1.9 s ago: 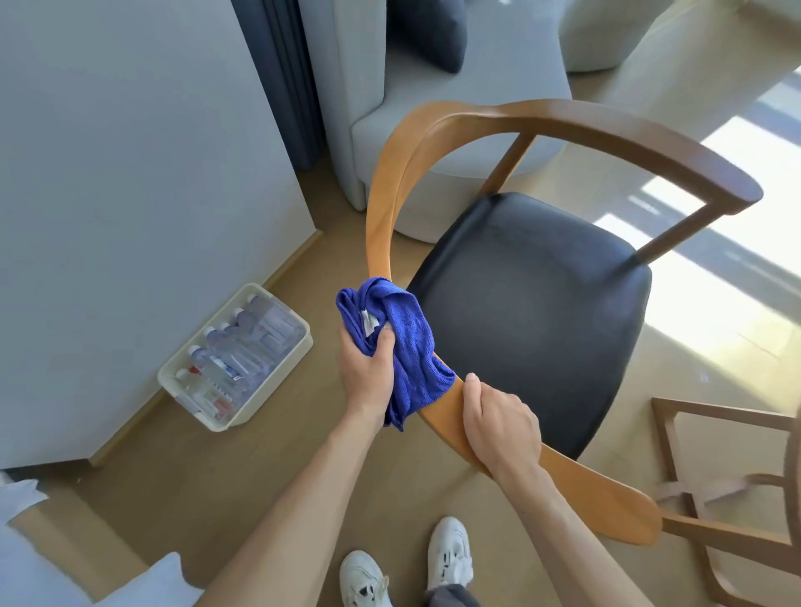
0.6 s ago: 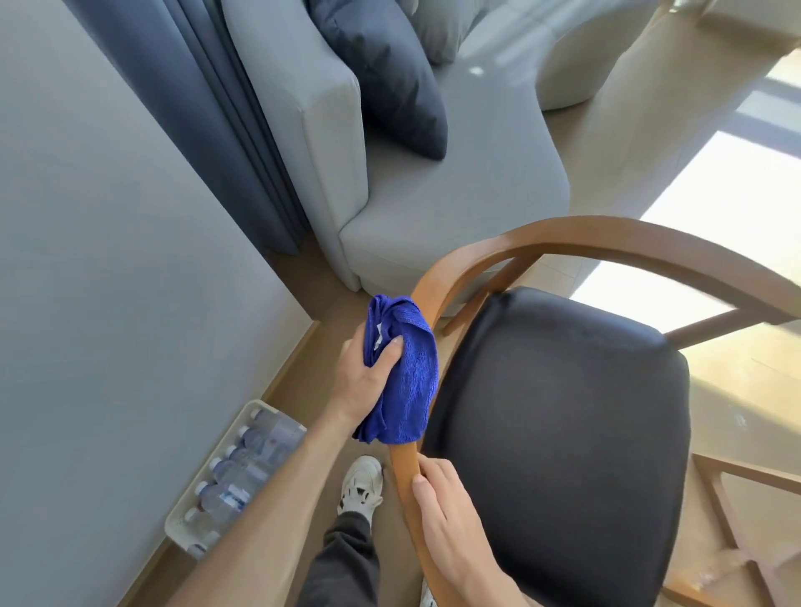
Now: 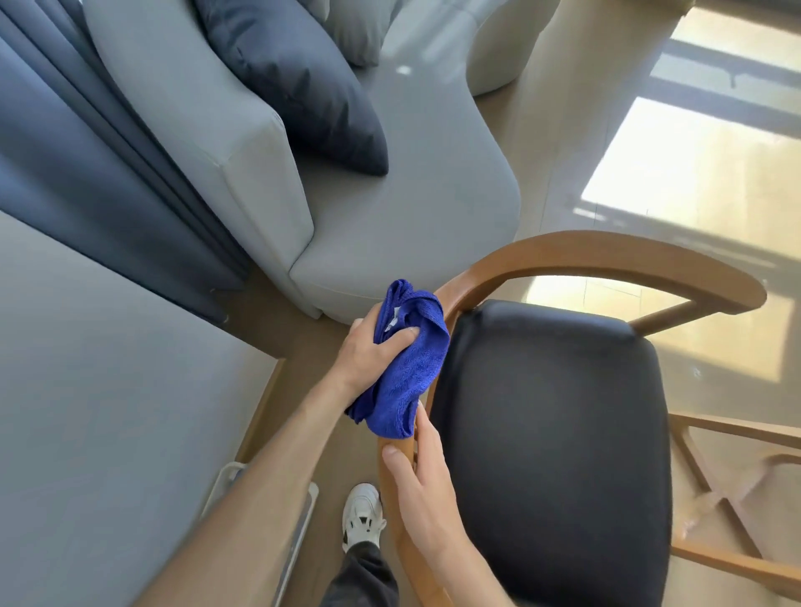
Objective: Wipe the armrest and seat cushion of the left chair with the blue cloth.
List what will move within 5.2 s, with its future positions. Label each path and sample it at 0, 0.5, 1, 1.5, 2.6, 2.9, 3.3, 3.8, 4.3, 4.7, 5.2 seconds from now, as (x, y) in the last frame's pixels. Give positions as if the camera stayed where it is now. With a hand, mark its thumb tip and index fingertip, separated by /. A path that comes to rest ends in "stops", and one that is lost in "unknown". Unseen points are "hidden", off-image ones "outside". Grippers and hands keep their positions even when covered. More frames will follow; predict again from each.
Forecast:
blue cloth: (407, 357) (421, 326) (455, 293) (546, 252) (736, 300) (722, 290) (636, 259) (518, 262) (436, 307) (408, 348) (401, 481)
left hand: (413, 328)/(410, 315) (442, 307)/(439, 290) (482, 284)/(476, 264) (580, 241)/(584, 223) (781, 302)/(756, 288) (767, 290)/(747, 282) (672, 251)/(661, 247) (547, 239)/(537, 239) (459, 280)/(455, 287) (420, 305)/(420, 313) (396, 449)/(375, 446)
right hand: (386, 447)/(407, 391) (393, 390)/(412, 357) (401, 386)/(419, 361) (483, 301)/(475, 294) (658, 409)/(663, 393) (655, 408)/(657, 394) (631, 362)/(632, 348) (587, 296)/(594, 290) (562, 301)/(567, 292) (547, 342)/(549, 329) (507, 450)/(506, 424)

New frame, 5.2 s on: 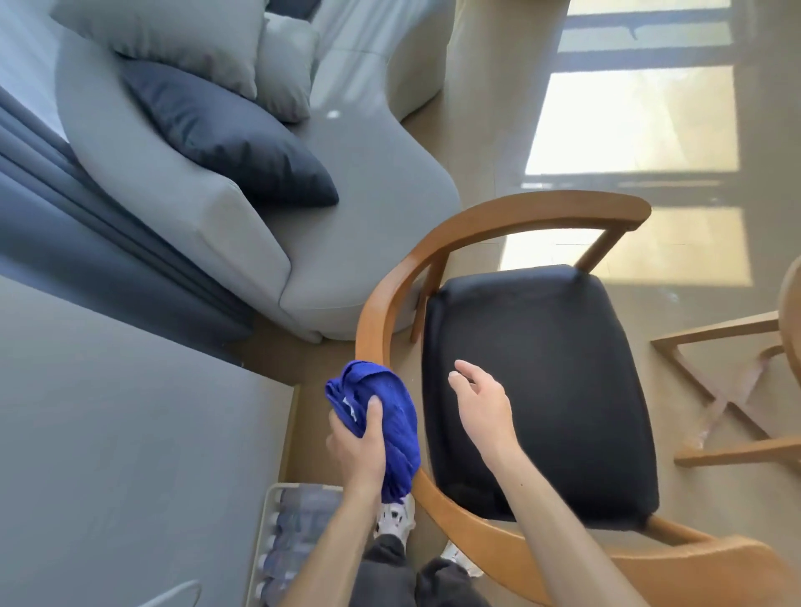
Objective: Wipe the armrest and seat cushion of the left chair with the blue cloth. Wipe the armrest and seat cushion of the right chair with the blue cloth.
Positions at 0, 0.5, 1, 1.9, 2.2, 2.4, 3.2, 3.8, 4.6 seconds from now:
blue cloth: (384, 419) (398, 461) (641, 449) hidden hidden hidden hidden hidden hidden
left hand: (373, 394)/(360, 400) (398, 458)/(368, 432) (662, 485)/(648, 422) unknown
right hand: (456, 373)/(456, 358) (425, 431)/(412, 422) (664, 467)/(637, 428) unknown

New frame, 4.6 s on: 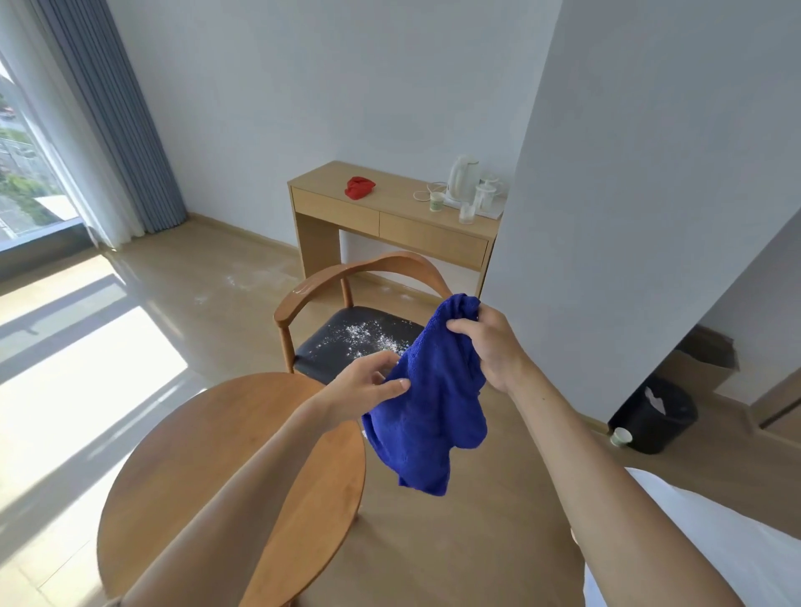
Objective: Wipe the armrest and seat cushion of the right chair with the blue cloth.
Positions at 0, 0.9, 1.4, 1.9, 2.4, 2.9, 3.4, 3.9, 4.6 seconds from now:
blue cloth: (432, 394) (399, 387) (392, 376) (404, 382) (417, 379) (446, 377) (451, 354) (449, 307) (443, 357)
left hand: (407, 381)/(408, 377) (410, 316)/(410, 316) (379, 304)/(381, 303) (360, 307)/(365, 311) (388, 322)/(385, 317) (412, 336)/(412, 331) (429, 329)/(425, 320) (423, 298)/(422, 289) (429, 386)/(428, 379)
right hand: (448, 325)/(444, 319) (449, 444)/(434, 428) (449, 364)/(447, 358) (469, 341)/(461, 341) (462, 341)/(457, 338) (478, 341)/(480, 346) (478, 358)/(477, 350) (477, 309)/(468, 299) (482, 381)/(465, 369)

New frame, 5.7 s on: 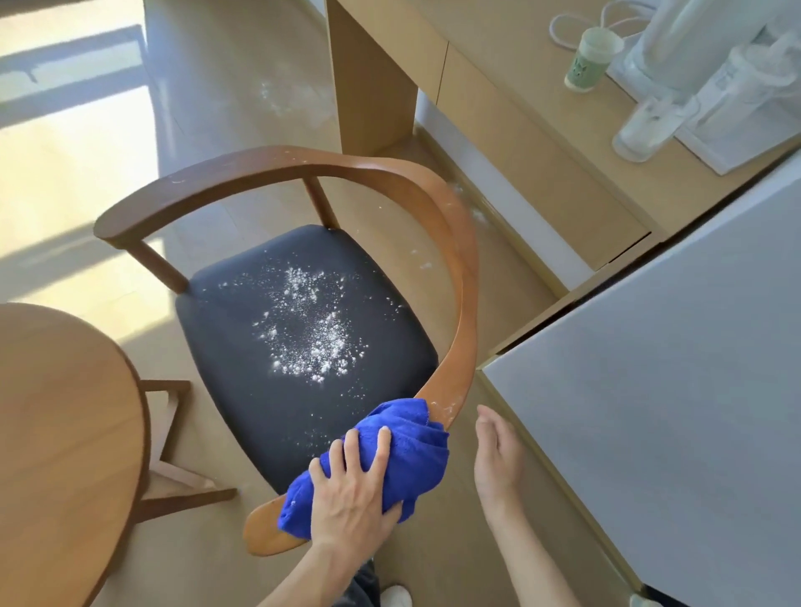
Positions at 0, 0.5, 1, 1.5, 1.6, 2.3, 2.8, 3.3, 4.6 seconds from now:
blue cloth: (382, 461) (453, 366) (465, 330) (460, 283) (460, 264) (433, 204) (409, 187) (368, 178) (170, 187)
left hand: (402, 519)/(376, 441) (460, 385)/(448, 341) (422, 319)/(439, 313) (424, 333)/(438, 335) (440, 336)/(454, 334) (463, 308)/(458, 311) (437, 258)/(438, 261) (341, 232)/(345, 228) (243, 318)/(246, 311)
right hand: (483, 419)/(476, 402) (481, 388)/(483, 365) (440, 344)/(472, 321) (445, 294)/(483, 252) (444, 275)/(476, 232) (427, 216)/(431, 172) (403, 194)/(396, 155) (354, 183)/(346, 145) (168, 230)/(135, 196)

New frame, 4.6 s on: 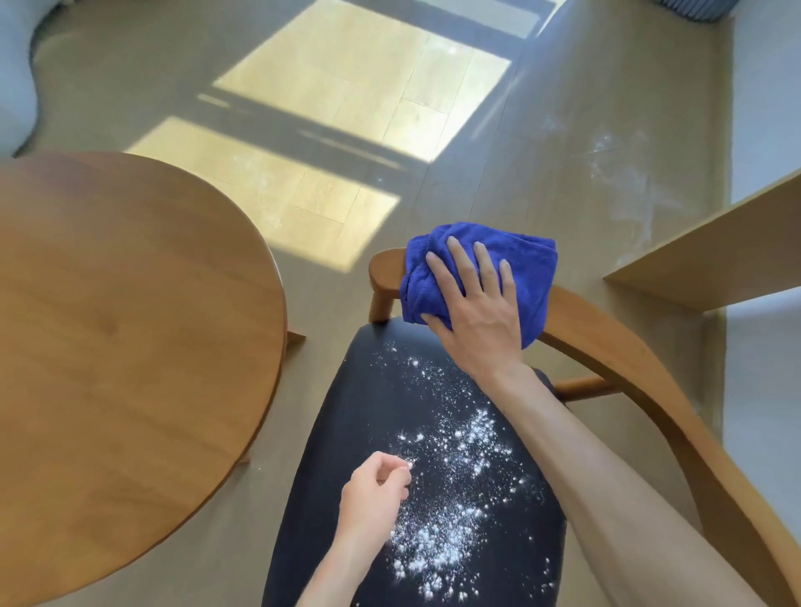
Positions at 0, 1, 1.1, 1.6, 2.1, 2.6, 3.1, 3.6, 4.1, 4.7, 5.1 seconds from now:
blue cloth: (479, 275) (525, 299) (564, 319) (630, 367) (438, 274) (332, 388) (510, 379) (497, 375) (475, 439) (440, 564) outside
left hand: (402, 474)/(412, 474) (424, 478)/(435, 481) (438, 487)/(449, 489) (453, 510)/(464, 510) (380, 441)/(388, 440) (312, 427)/(325, 427) (377, 446)/(389, 448) (401, 431)/(411, 431) (407, 452)/(417, 451) (421, 517)/(432, 516) (401, 542)/(413, 540)
right hand: (430, 310)/(439, 255) (496, 333)/(512, 287) (535, 354)/(558, 307) (593, 374)/(627, 341) (402, 303)/(405, 259) (355, 396)/(321, 367) (498, 389)/(500, 351) (461, 396)/(478, 370) (436, 467)/(458, 451) (406, 593)/(422, 572) outside

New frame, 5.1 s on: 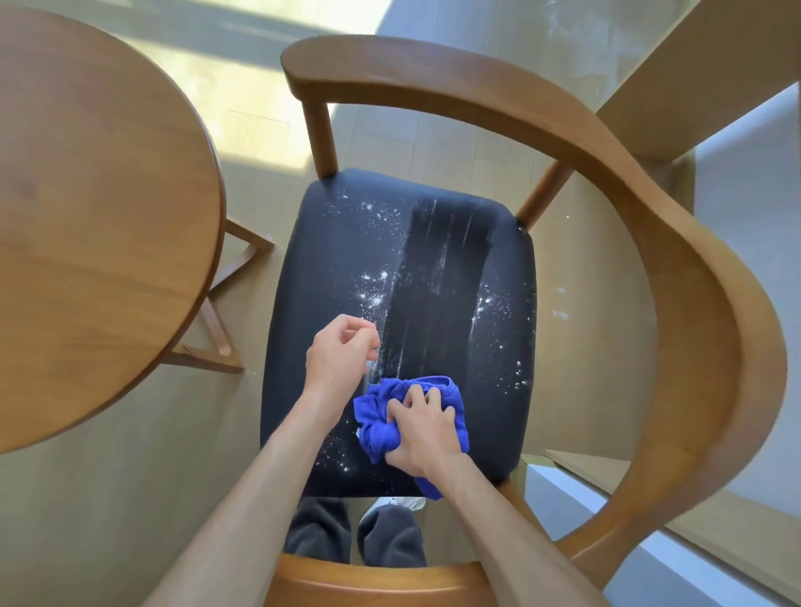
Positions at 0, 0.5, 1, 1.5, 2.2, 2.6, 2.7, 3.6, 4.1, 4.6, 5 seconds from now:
blue cloth: (407, 419) (368, 428) (407, 324) (434, 284) (436, 284) (449, 237) (442, 226) (451, 212) (452, 261) (443, 261) (428, 246)
left hand: (366, 336)/(377, 331) (334, 328)/(344, 323) (334, 305)/(345, 294) (383, 304)/(396, 252) (418, 264)/(430, 256) (421, 171)/(434, 156) (418, 149)/(429, 132) (355, 167)/(362, 137) (389, 280)/(384, 229) (369, 207)/(384, 169) (367, 218)/(389, 183)
right hand: (392, 448)/(394, 423) (348, 423)/(363, 407) (417, 322)/(407, 297) (434, 282)/(438, 255) (445, 293)/(457, 269) (450, 312)/(473, 301) (453, 312)/(479, 302) (462, 227)/(460, 193) (473, 244)/(479, 192) (473, 233)/(519, 198) (486, 250)/(475, 242)

